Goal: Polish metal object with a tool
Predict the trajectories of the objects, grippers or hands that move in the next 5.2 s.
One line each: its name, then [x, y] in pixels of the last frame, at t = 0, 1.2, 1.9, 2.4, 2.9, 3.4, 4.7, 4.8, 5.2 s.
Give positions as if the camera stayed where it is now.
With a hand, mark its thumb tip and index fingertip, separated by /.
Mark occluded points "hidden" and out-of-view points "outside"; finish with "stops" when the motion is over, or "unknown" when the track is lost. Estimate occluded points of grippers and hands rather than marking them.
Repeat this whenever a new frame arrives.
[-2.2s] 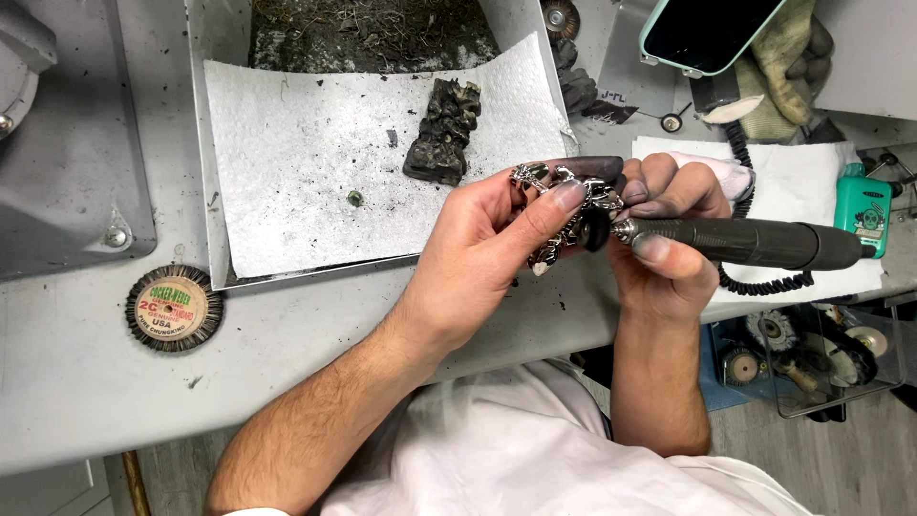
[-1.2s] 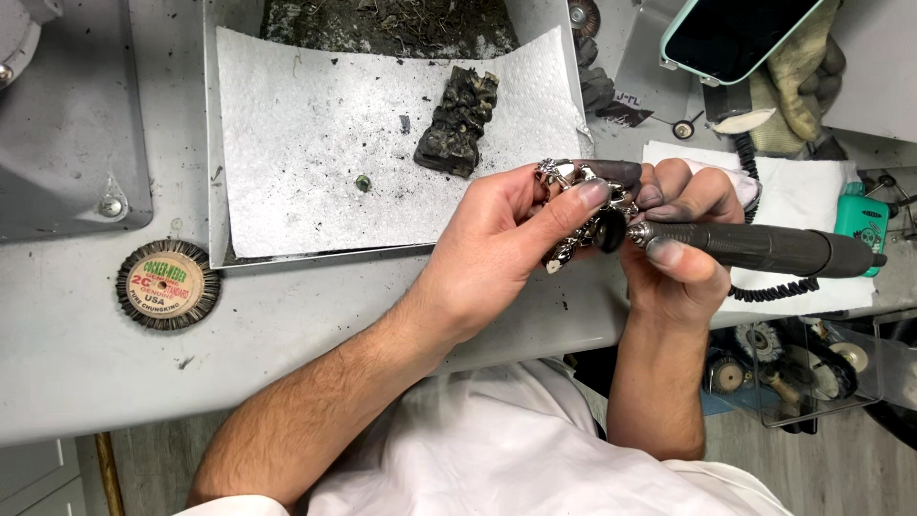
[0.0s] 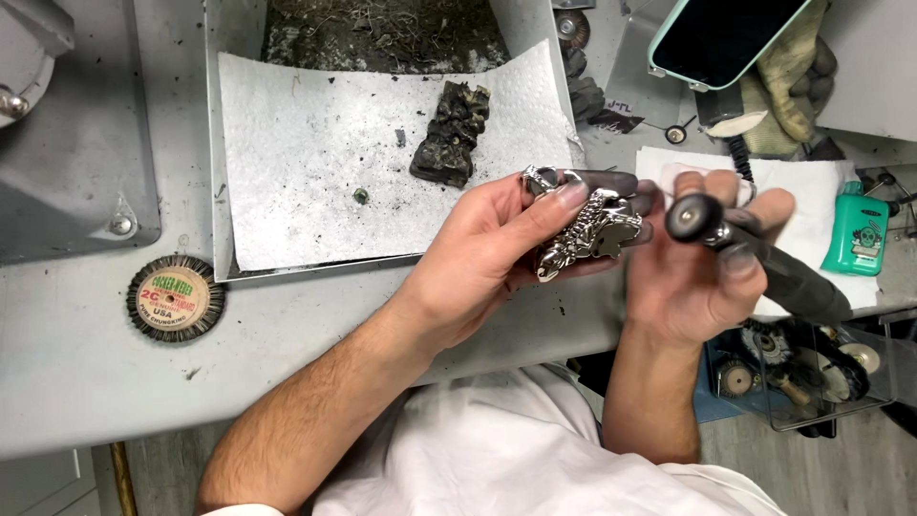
ornate silver metal pendant: [585, 226] [617, 247] [608, 234] [601, 236] [556, 206] [542, 196] [525, 191] stops
dark gray rotary polishing handpiece: [767, 267] [761, 342] [752, 274] [742, 262] [834, 211] [762, 201] [700, 164] stops
left hand: [578, 196]/[598, 216] [574, 288]/[559, 185] [548, 241]/[570, 180] [555, 266]/[570, 189] [535, 255]/[544, 168] [526, 250]/[531, 162] [528, 255]/[519, 159] [530, 255]/[519, 160] [536, 257]/[529, 158]
right hand: [737, 248]/[741, 235] [654, 268]/[707, 233] [668, 217]/[692, 169] [662, 204]/[672, 148] [805, 224]/[751, 175] [700, 215]/[727, 155] [647, 179]/[627, 157] [646, 182]/[627, 156] [644, 188]/[630, 164]

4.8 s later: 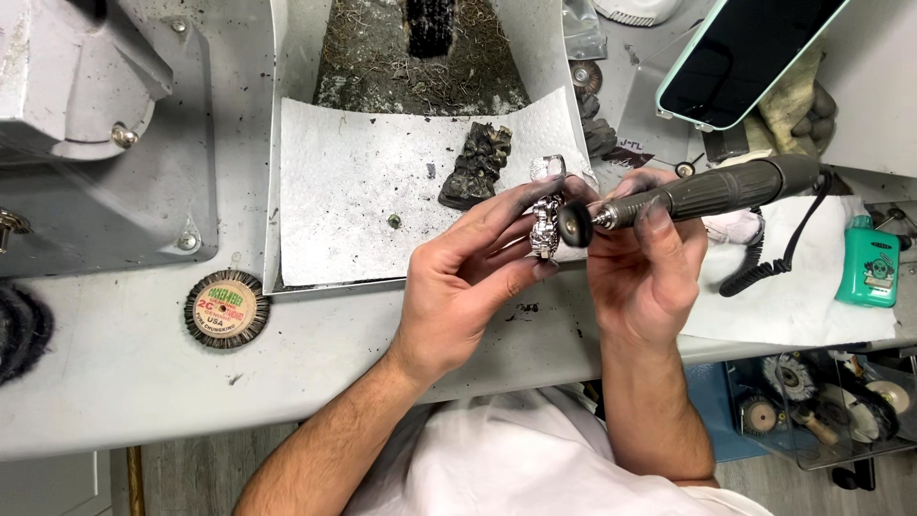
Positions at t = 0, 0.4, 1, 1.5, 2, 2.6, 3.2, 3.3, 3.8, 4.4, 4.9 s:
ornate silver metal pendant: [546, 215] [552, 216] [554, 220] [551, 222] [553, 223] [555, 225] [560, 221] [591, 230] [823, 168] [815, 169] [814, 170]
dark gray rotary polishing handpiece: [705, 193] [707, 198] [699, 206] [703, 206] [699, 209] [700, 209] [834, 246] [892, 273] [861, 313] stops
left hand: [549, 272]/[540, 189] [556, 274]/[549, 187] [560, 279]/[554, 192] [560, 281]/[552, 193] [560, 279]/[551, 193] [561, 282]/[553, 195] [563, 280]/[564, 197] [591, 288]/[595, 206] [831, 192]/[819, 130] [816, 190]/[819, 133] [815, 191]/[819, 134]
right hand: [654, 209]/[637, 187] [652, 215]/[640, 194] [653, 220]/[640, 199] [650, 224]/[643, 197] [651, 223]/[636, 203] [652, 228]/[644, 201] [803, 249]/[811, 220] [841, 249]/[884, 241] [793, 240]/[836, 253] stops

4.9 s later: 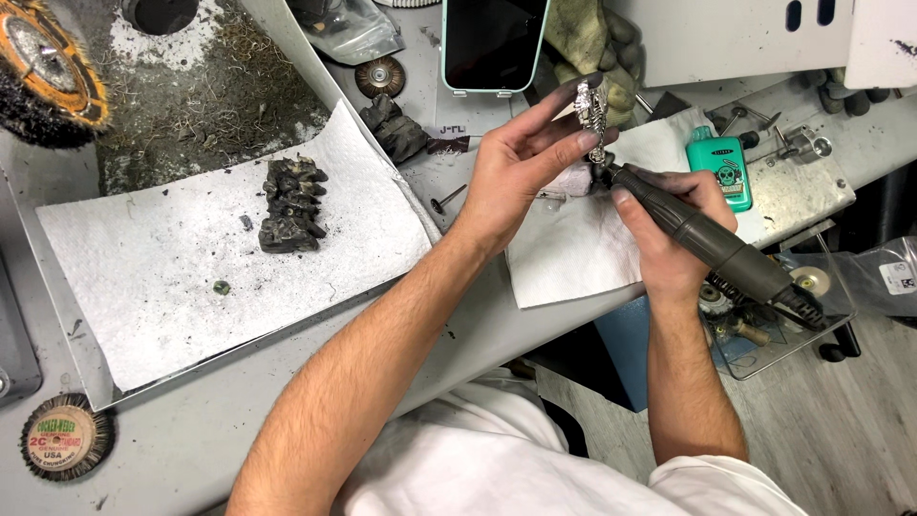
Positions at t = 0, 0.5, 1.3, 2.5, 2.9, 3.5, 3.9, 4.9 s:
ornate silver metal pendant: [592, 118] [592, 115] [590, 120] [471, 217] [465, 221] [465, 223] [462, 226] [464, 235]
dark gray rotary polishing handpiece: [698, 234] [699, 232] [678, 236] [640, 227] [631, 211] stops
left hand: [593, 141]/[589, 79] [592, 141]/[585, 78] [592, 144]/[585, 82] [476, 291]/[462, 190] [470, 297]/[460, 194] [474, 298]/[462, 197] [468, 297]/[459, 196] [472, 302]/[461, 214]
right hand: [621, 188]/[658, 190] [622, 189]/[658, 190] [604, 189]/[641, 184] [612, 238]/[583, 203] [601, 226]/[577, 198] [588, 225]/[562, 195] [588, 220]/[564, 193] [599, 223]/[582, 192]

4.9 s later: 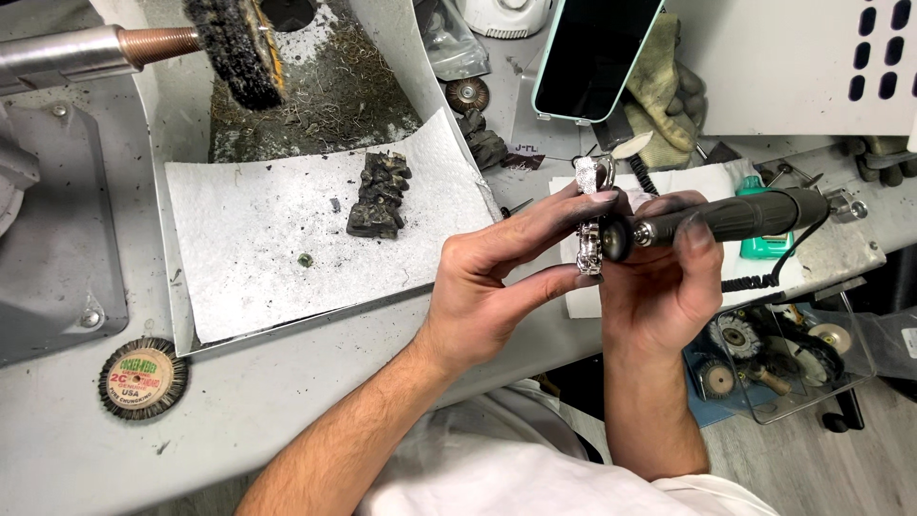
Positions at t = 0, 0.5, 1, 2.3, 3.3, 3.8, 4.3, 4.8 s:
ornate silver metal pendant: [592, 219] [590, 221] [572, 214] [533, 208] [529, 213] [528, 214] [530, 214] [536, 222]
dark gray rotary polishing handpiece: [722, 219] [727, 220] [727, 231] [719, 217] [703, 229] [706, 231] [706, 231] [713, 246]
left hand: [588, 279]/[593, 201] [589, 279]/[592, 200] [566, 272]/[557, 185] [518, 262]/[514, 168] [522, 273]/[509, 182] [528, 278]/[510, 189] [525, 278]/[507, 189] [499, 272]/[517, 175]
right hand: [694, 230]/[676, 204] [693, 228]/[673, 209] [705, 245]/[683, 221] [698, 220]/[663, 204] [659, 231]/[645, 210] [664, 232]/[655, 211] [664, 232]/[657, 211] [703, 252]/[671, 224]

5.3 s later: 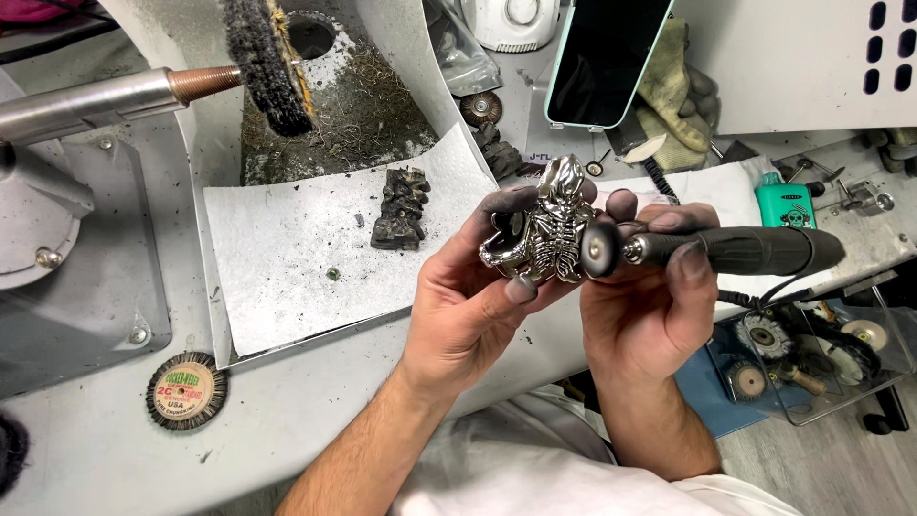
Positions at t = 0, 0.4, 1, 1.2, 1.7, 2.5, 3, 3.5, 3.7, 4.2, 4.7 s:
ornate silver metal pendant: [546, 228] [546, 225] [537, 237] [527, 272] [478, 289] [447, 268] [441, 262] [437, 270] [431, 268] [431, 272] [440, 278]
dark gray rotary polishing handpiece: [719, 249] [730, 254] [791, 261] [773, 250] [612, 259] [593, 277] [591, 262] [619, 237] [590, 243] [569, 245] [570, 245]
left hand: [529, 289]/[519, 200] [538, 289]/[533, 192] [498, 274]/[523, 172] [484, 273]/[525, 240] [472, 251]/[477, 307] [464, 318]/[408, 225] [462, 326]/[406, 221] [452, 314]/[401, 230] [445, 311]/[396, 231] [444, 306]/[388, 237] [445, 312]/[406, 242]
right hand: [690, 254]/[670, 229] [684, 257]/[666, 235] [783, 265]/[793, 212] [713, 210]/[742, 167] [513, 246]/[530, 200] [496, 242]/[526, 206] [499, 240]/[519, 196] [563, 248]/[550, 210] [515, 267]/[524, 221] [519, 258]/[516, 232] [519, 259]/[516, 232]

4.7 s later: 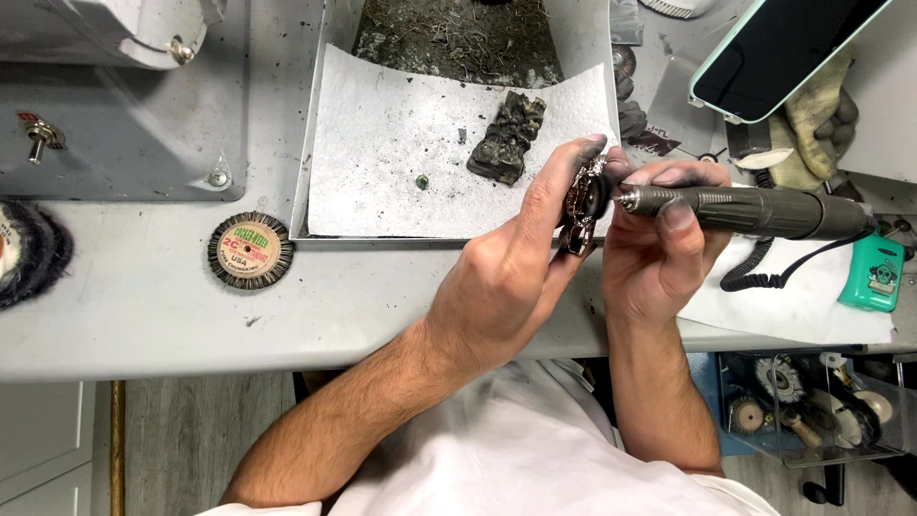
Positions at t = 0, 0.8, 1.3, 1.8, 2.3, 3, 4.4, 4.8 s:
dark gray rotary polishing handpiece: [738, 209] [746, 211] [746, 209] [754, 209] [749, 222] [767, 215] [765, 206] [757, 216]
left hand: [561, 244]/[578, 151] [588, 245]/[591, 154] [583, 249]/[589, 154] [604, 275]/[580, 150] [609, 267]/[580, 143] [604, 267]/[573, 145] [600, 275]/[566, 150] [598, 274]/[563, 155]
right hand: [676, 208]/[669, 183] [683, 211]/[676, 187] [683, 209]/[676, 185] [724, 210]/[717, 180] [693, 219]/[688, 197] [693, 217]/[692, 200] [722, 211]/[710, 191] [712, 217]/[707, 194]

